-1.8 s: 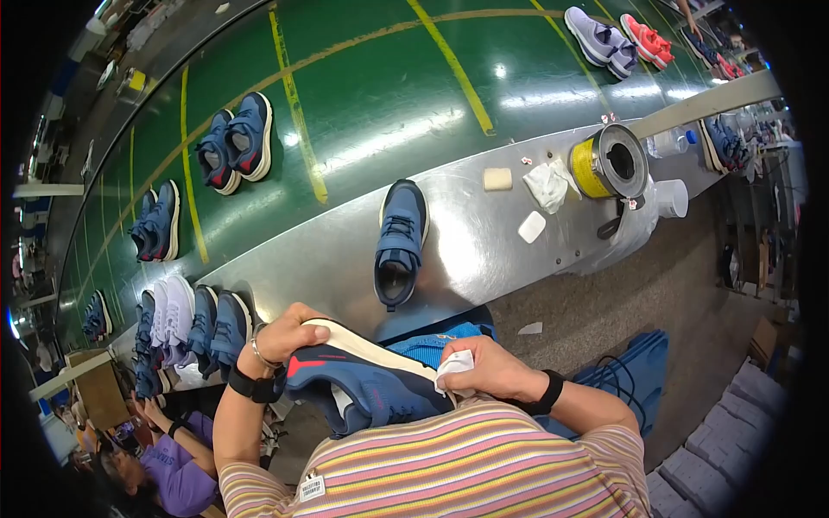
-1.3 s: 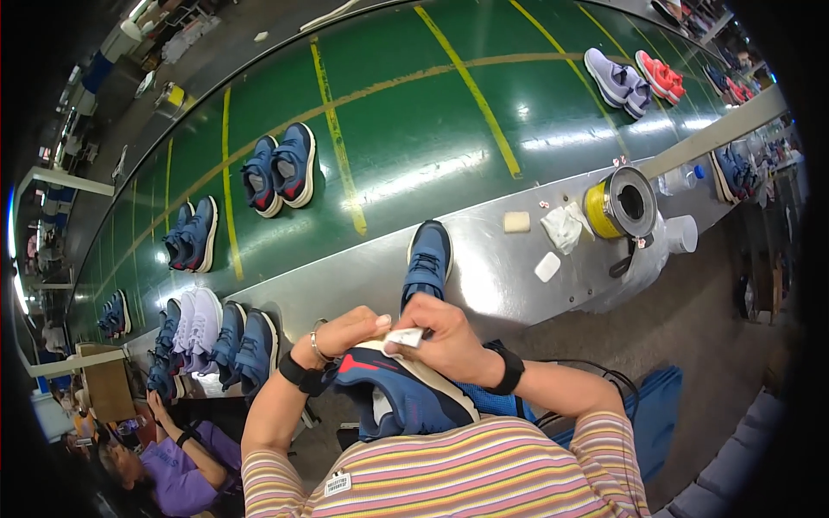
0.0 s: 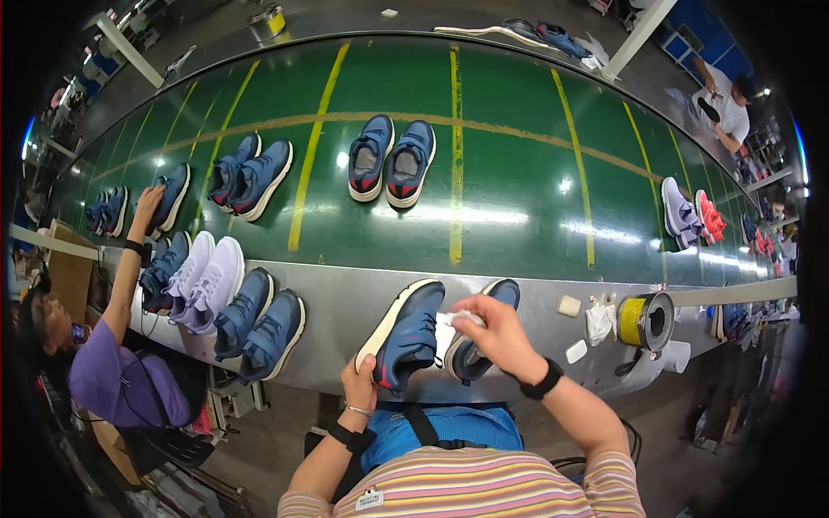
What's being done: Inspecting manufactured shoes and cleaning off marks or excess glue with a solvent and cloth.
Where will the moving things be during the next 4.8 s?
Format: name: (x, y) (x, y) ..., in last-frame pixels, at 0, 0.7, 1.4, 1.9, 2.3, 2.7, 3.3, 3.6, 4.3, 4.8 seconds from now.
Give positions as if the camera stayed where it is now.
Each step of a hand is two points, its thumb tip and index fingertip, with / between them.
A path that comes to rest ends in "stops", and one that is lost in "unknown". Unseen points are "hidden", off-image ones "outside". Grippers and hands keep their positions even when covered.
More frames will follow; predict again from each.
blue sneaker: (405, 335) (433, 314) (433, 314) (433, 314) (433, 314) (433, 314) (453, 317) (456, 322) (444, 325) (441, 324)
white cleaning cloth: (459, 319) (681, 357) (699, 343) (708, 335) (701, 331) (692, 325) (665, 310) (516, 291) (478, 292) (477, 293)
clear bottle with blue cap: (689, 312) (689, 312) (685, 311) (703, 312) (706, 313) (698, 323) (713, 315) stops
left hand: (369, 354)/(375, 348) (325, 336)/(321, 333) (331, 316)/(323, 314) (323, 292)/(316, 282) (342, 290)/(314, 272) (410, 350)/(395, 339) (441, 350)/(449, 313) (442, 351)/(460, 324) (448, 350)/(458, 333) (445, 347)/(455, 331)
right hand: (461, 321)/(456, 312) (675, 357)/(675, 354) (705, 314)/(707, 314) (714, 334)/(712, 337) (718, 321)/(718, 327) (716, 325)/(718, 321) (670, 301)/(667, 294) (516, 292)/(511, 289) (480, 302)/(480, 300) (479, 304)/(477, 301)

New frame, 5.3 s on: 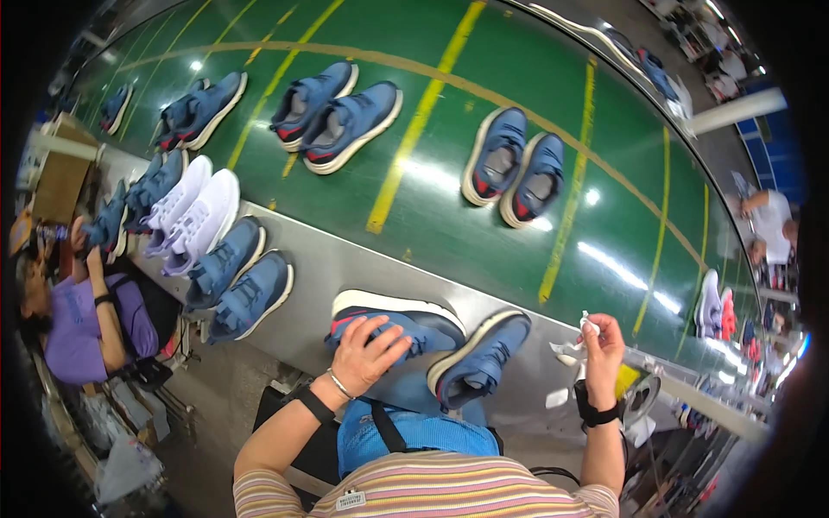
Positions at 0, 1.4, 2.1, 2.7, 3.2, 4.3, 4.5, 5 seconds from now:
blue sneaker: (399, 325) (466, 348) (454, 335) (577, 399) (658, 158) (668, 188) stops
blue sneaker: (481, 357) (508, 364) (496, 361) (596, 390) (673, 176) (680, 208) stops
white cleaning cloth: (584, 326) (515, 363) stops
blue sneaker: (495, 155) (495, 155) (495, 155) (495, 155) (529, 158) (370, 307) stops
blue sneaker: (532, 179) (532, 179) (532, 179) (532, 179) (557, 192) (434, 336) stops
left hand: (387, 356)/(406, 340) (417, 298)/(420, 309) (408, 336)/(408, 307) (435, 292)/(444, 260) (505, 234)/(517, 209) (348, 318)/(356, 306) (354, 310)/(366, 302) (351, 309)/(364, 308)
right hand: (583, 326)/(584, 321) (503, 364)/(489, 356) (472, 369)/(480, 351) (503, 382)/(516, 357) (618, 194)/(634, 178) (430, 364)/(432, 341) stops

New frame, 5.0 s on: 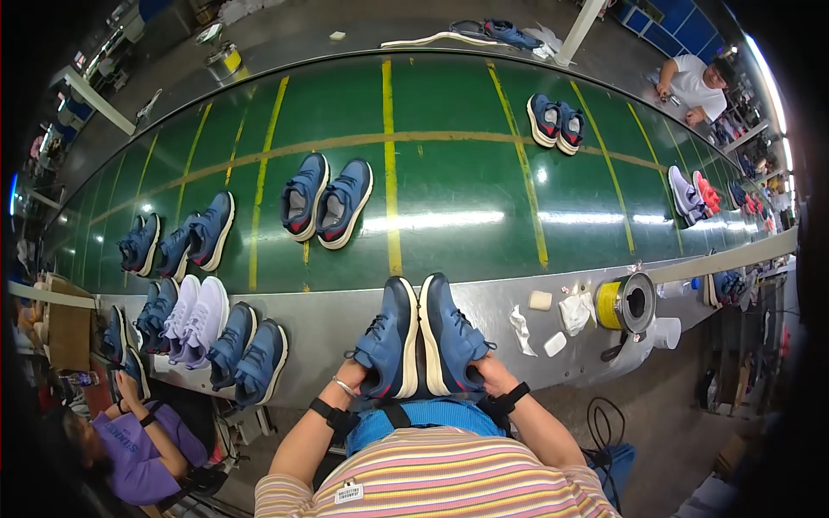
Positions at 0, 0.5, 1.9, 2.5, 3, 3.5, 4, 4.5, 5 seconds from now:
white cleaning cloth: (522, 329) (522, 329) (522, 329) (522, 329) (476, 354) (411, 385) (405, 385) (418, 360) (491, 357)
blue sneaker: (390, 338) (389, 332) (376, 316) (387, 303) (371, 341) (397, 369) (394, 369) (387, 366) (386, 336)
blue sneaker: (449, 335) (455, 327) (454, 315) (463, 309) (450, 319) stops
left hand: (375, 347)/(385, 344) (380, 364)/(354, 319) (340, 298)/(364, 313) (347, 293)/(374, 301) (340, 327)/(356, 330) (378, 363)/(378, 357) (377, 364)/(376, 359) (360, 362)/(381, 359) (415, 364)/(410, 325)
right hand: (460, 361)/(453, 347) (462, 361)/(486, 318) (478, 306)/(470, 296) (489, 307)/(473, 302) (512, 317)/(516, 311) (400, 391)/(401, 384) (397, 389)/(397, 386) (430, 388)/(430, 386) (486, 360)/(487, 357)

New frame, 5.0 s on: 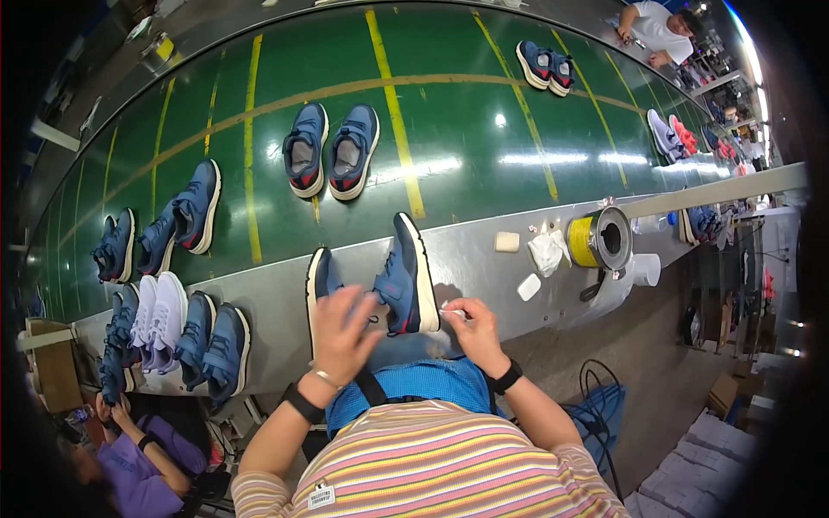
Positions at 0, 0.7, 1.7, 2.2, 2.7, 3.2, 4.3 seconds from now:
white cleaning cloth: (453, 311) (428, 339) (421, 338) (479, 283) (451, 298) stops
blue sneaker: (328, 295) (328, 295) (328, 295) (328, 295) (351, 285) (368, 270) (452, 48)
blue sneaker: (407, 276) hidden (412, 273) (409, 276) (421, 268) (413, 258) (483, 52)
blue sneaker: (306, 149) (306, 149) (306, 149) (306, 149) (306, 149) (306, 149) (353, 68)
blue sneaker: (352, 150) (352, 150) (352, 150) (352, 150) (352, 150) (352, 150) (387, 74)
right hand: (449, 315)/(450, 311) (442, 332)/(442, 330) (442, 338)/(438, 335) (467, 296)/(476, 270) (444, 260)/(420, 259) (411, 334)/(407, 311) (444, 103)/(458, 77)

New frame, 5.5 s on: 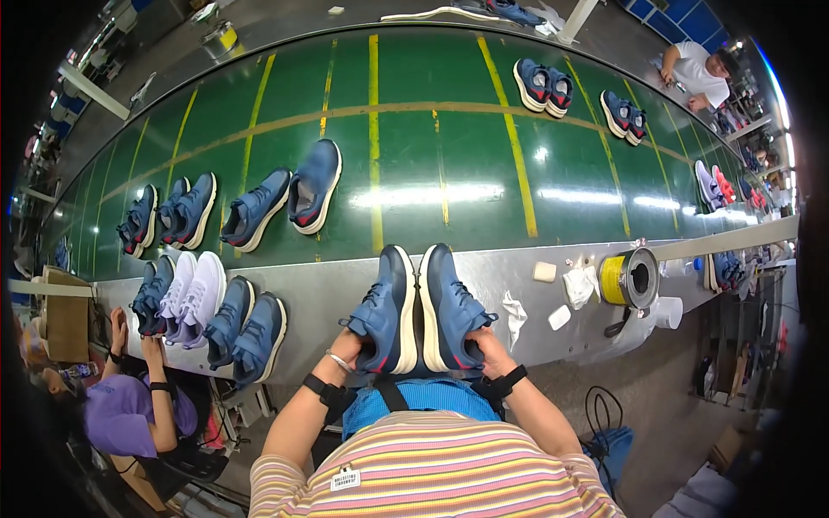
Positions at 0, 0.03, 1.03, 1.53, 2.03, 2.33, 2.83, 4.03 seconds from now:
blue sneaker: (385, 311) (384, 311) (371, 312) (363, 328) (349, 306) (350, 302) (364, 281) (461, 73)
blue sneaker: (451, 310) (450, 309) (427, 307) (431, 317) (437, 294) (437, 285) (423, 277) (494, 72)
blue sneaker: (256, 208) (256, 208) (256, 208) (256, 208) (256, 208) (256, 208) (256, 208) (297, 192)
left hand: (375, 326)/(381, 314) (374, 325)/(381, 314) (357, 311)/(355, 292) (338, 313)/(350, 319) (315, 289)/(335, 293) (317, 280)/(343, 281) (351, 275)/(373, 268) (289, 244)/(283, 235)
right hand: (462, 336)/(455, 325) (462, 336)/(455, 325) (447, 313)/(453, 291) (456, 306)/(442, 300) (465, 287)/(449, 284) (472, 275)/(448, 272) (461, 267)/(431, 262) (466, 117)/(474, 108)

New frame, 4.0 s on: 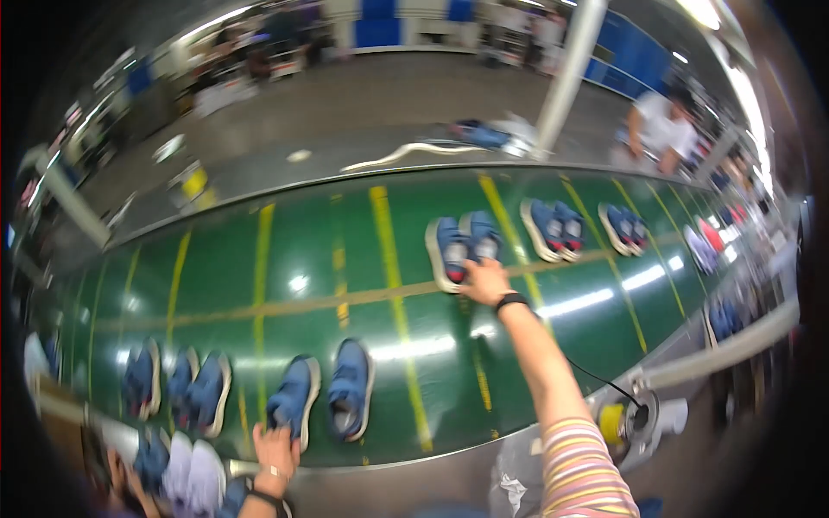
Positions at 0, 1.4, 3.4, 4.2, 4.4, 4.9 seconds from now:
blue sneaker: (448, 253) (596, 371) stops
blue sneaker: (482, 243) (592, 325) stops
blue sneaker: (293, 401) (445, 510) (433, 516) (434, 496) (435, 490) (444, 490)
blue sneaker: (350, 388) (485, 471) (478, 454) (483, 439) (482, 434) (476, 435)
left hand: (293, 445)/(284, 436) outside/(424, 503) (381, 495)/(391, 493) (379, 471)/(398, 459) (384, 468)/(405, 455) (389, 476)/(407, 456)
right hand: (452, 288)/(458, 273) (507, 494)/(495, 484) (509, 450)/(492, 456) (524, 434)/(496, 436) (518, 432)/(490, 433) (506, 440)/(480, 441)

